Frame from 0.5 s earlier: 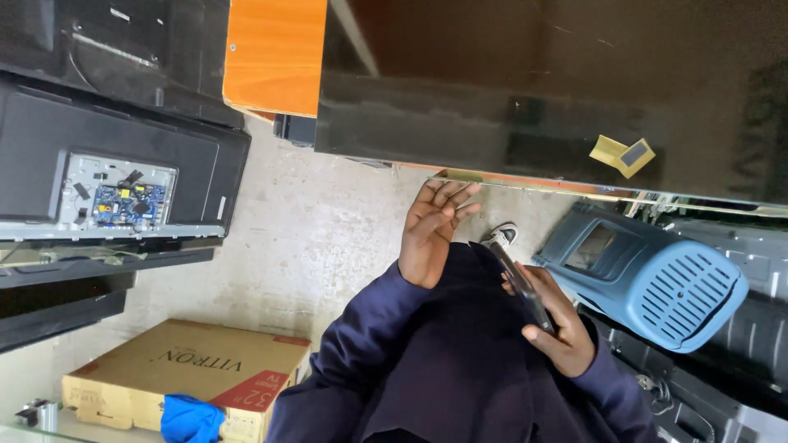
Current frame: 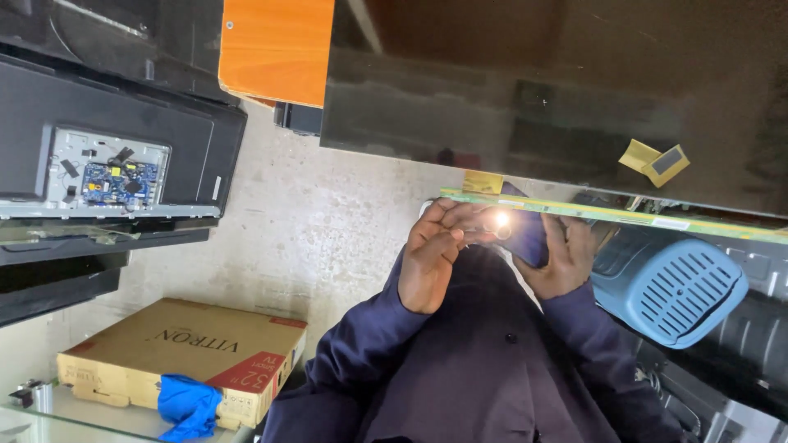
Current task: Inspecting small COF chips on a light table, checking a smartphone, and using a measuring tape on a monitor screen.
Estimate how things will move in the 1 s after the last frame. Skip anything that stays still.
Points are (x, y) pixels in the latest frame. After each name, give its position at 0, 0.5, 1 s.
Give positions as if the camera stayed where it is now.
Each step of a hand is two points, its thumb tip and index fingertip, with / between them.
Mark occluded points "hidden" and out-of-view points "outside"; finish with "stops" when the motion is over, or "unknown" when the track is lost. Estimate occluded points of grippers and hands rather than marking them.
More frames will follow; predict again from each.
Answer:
dark blue smartphone: (522, 231) (518, 202) (523, 208)
long green circuit board strip: (613, 215) (587, 206) (585, 201)
right hand: (514, 243)/(541, 206) (497, 206)/(528, 175) (510, 214)/(544, 184)

